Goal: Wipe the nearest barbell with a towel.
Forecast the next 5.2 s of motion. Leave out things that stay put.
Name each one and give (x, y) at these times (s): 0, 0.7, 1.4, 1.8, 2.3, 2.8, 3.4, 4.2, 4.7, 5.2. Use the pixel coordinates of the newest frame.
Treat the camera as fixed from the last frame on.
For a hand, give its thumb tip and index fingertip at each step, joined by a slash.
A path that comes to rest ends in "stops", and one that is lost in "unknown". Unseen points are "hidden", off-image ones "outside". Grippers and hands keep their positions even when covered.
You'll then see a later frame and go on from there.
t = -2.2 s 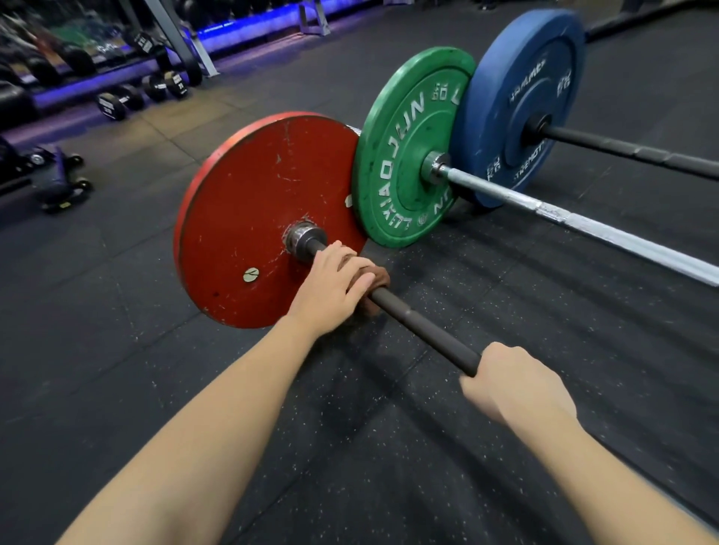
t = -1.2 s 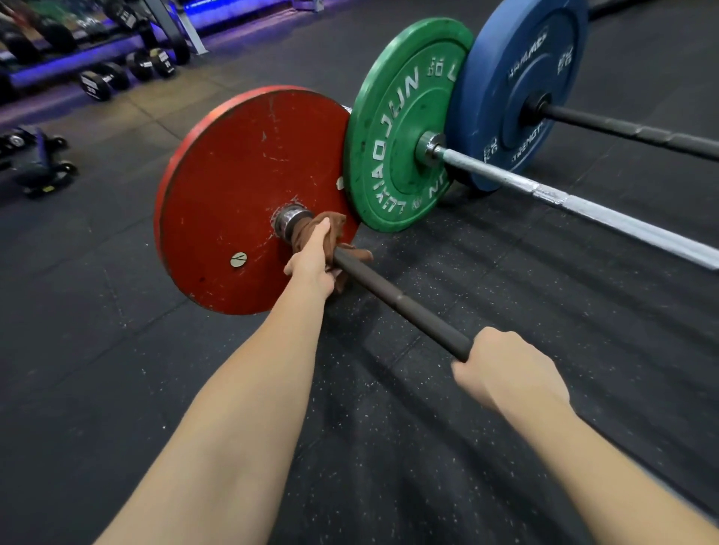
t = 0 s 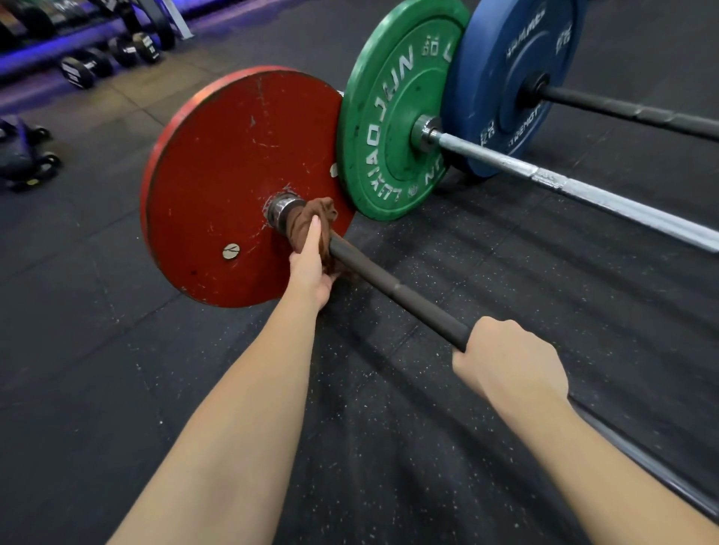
left hand: (321, 216)/(316, 242) (334, 214)/(319, 233) (336, 227)/(323, 233) (336, 229)/(325, 231) (336, 227)/(321, 231) (336, 225)/(337, 227) (335, 225)/(318, 232) (340, 226)/(332, 230) (339, 230)/(344, 233) (338, 224)/(327, 233)
right hand: (465, 340)/(482, 351) (457, 368)/(475, 365) (473, 342)/(488, 347) (470, 347)/(484, 348) (462, 358)/(480, 361) (472, 348)/(486, 350) (475, 342)/(491, 353) (482, 345)/(493, 356) (464, 374)/(481, 366) (474, 347)/(490, 354)

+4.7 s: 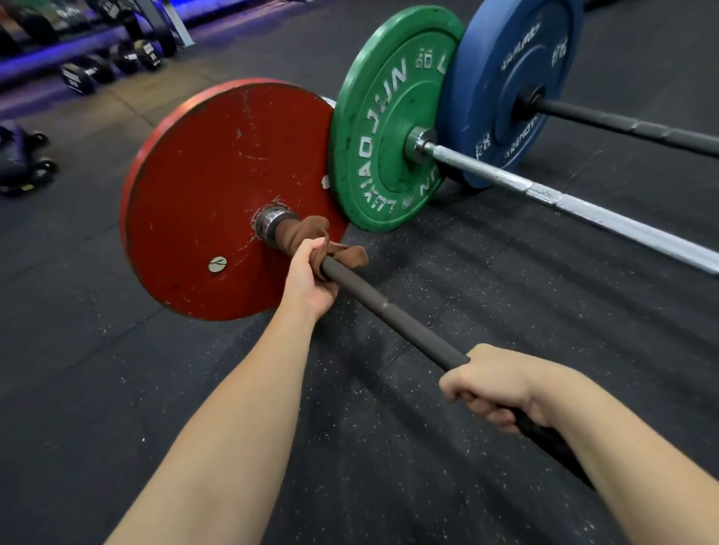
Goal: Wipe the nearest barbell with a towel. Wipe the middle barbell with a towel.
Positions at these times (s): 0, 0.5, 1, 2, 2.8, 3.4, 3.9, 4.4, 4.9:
brown towel: (315, 239) (305, 234) (321, 251) (479, 293) hidden hidden hidden hidden hidden
left hand: (329, 244)/(334, 247) (327, 238)/(317, 246) (347, 257)/(342, 262) (518, 325)/(484, 283) unknown
right hand: (453, 400)/(471, 393) (464, 371)/(480, 379) (460, 370)/(470, 375) (549, 487)/(600, 335) unknown

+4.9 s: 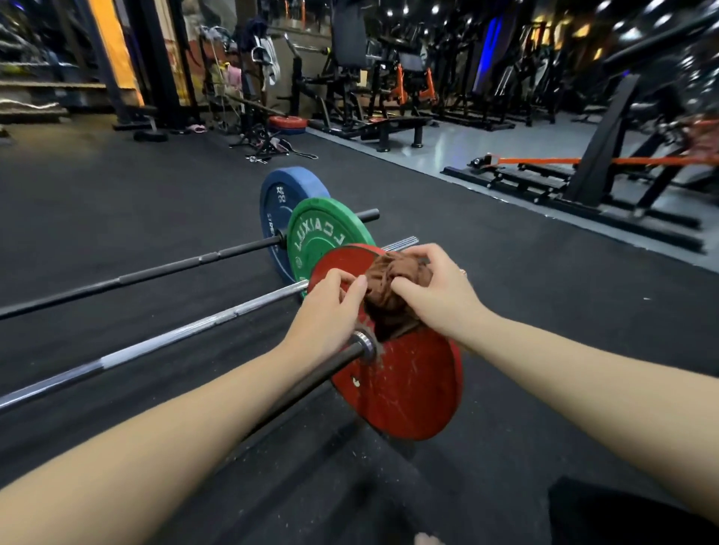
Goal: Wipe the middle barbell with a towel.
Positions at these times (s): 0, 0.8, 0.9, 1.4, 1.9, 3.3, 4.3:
brown towel: (393, 290) (434, 295) (432, 293) (442, 268) (439, 275) (437, 307) (437, 309)
left hand: (363, 277)/(360, 286) (410, 260)/(404, 276) (407, 261)/(404, 271) (418, 263)/(397, 272) (429, 269)/(401, 282) (429, 264)/(415, 276) (422, 264)/(414, 273)
right hand: (394, 282)/(400, 260) (439, 295)/(443, 279) (435, 292)/(439, 277) (450, 263)/(447, 265) (430, 275)/(454, 270) (443, 302)/(440, 284) (431, 286)/(428, 283)

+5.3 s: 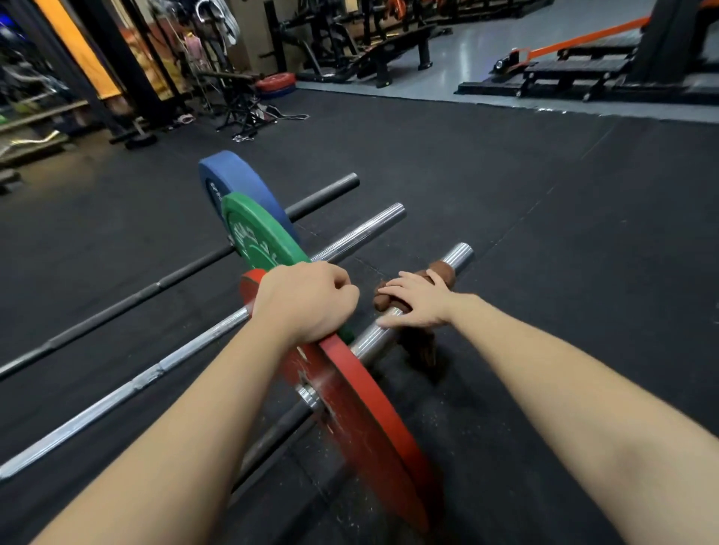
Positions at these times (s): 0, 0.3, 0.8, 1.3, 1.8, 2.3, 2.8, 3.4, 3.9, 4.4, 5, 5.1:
brown towel: (416, 298) (422, 326) (442, 260) (418, 273) (422, 268) (401, 302) (378, 319) (425, 283) (435, 266) (380, 309) (441, 258) (439, 259)
right hand: (380, 331)/(381, 291) (424, 300)/(391, 288) (473, 215)/(482, 201) (399, 276)/(415, 268) (407, 271)/(418, 261) (391, 303)/(394, 285) (369, 333)/(380, 316) (420, 275)/(435, 265) (439, 243)/(449, 244) (370, 325)/(375, 301) (441, 254)/(447, 236) (436, 257)/(443, 242)

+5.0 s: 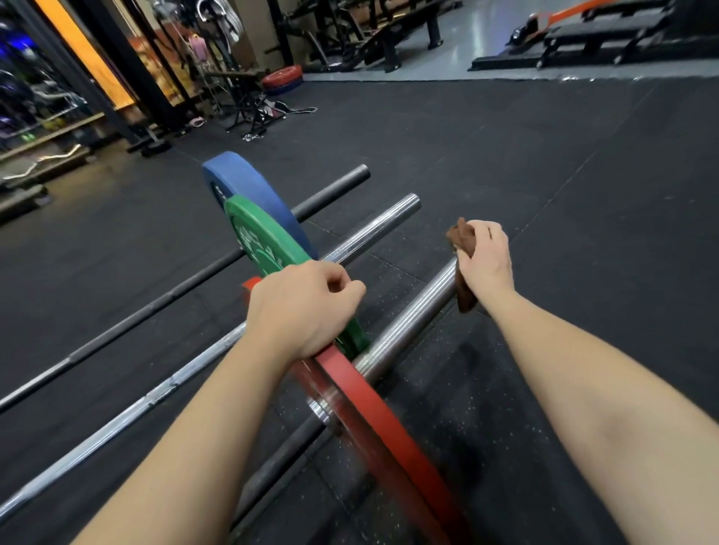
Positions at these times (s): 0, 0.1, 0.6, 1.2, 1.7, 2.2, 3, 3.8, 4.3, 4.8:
brown towel: (462, 253) (459, 253) (378, 351) (462, 253) (491, 257) (468, 282) (457, 267) (434, 290) (418, 314) (400, 338)
right hand: (461, 248)/(467, 227) (456, 252)/(463, 234) (370, 376)/(376, 362) (481, 227)/(496, 233) (515, 228)/(516, 248) (486, 259)/(488, 279) (457, 254)/(489, 259) (444, 269)/(473, 278) unknown

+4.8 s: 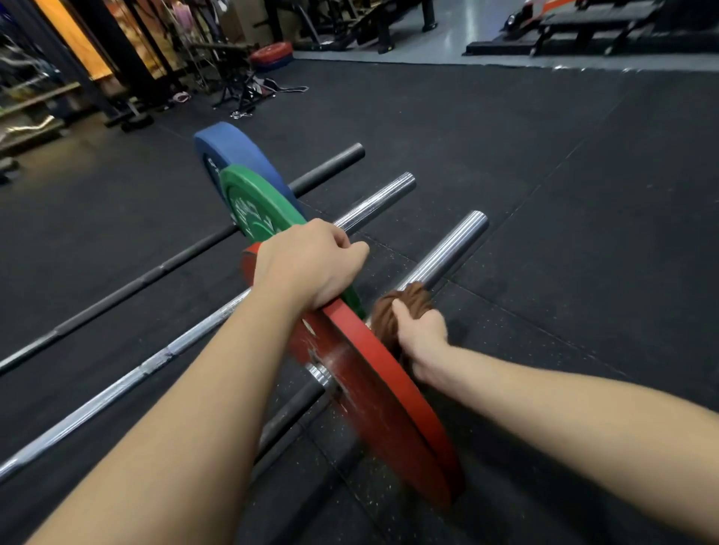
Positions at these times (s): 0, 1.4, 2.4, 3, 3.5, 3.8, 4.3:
brown towel: (397, 310) (412, 322) (401, 318) (458, 249) (419, 298) (424, 310) (437, 220)
left hand: (355, 241)/(346, 265) (365, 250)/(343, 275) (364, 253)/(345, 275) (369, 247)/(346, 270) (366, 248)/(347, 272) (362, 243)/(349, 267) (365, 242)/(344, 268)
right hand: (394, 301)/(402, 313) (423, 287)/(406, 297) (414, 293)/(397, 309) (484, 209)/(482, 233) (450, 257)/(437, 284) (439, 241)/(445, 266) (427, 222)/(447, 219)

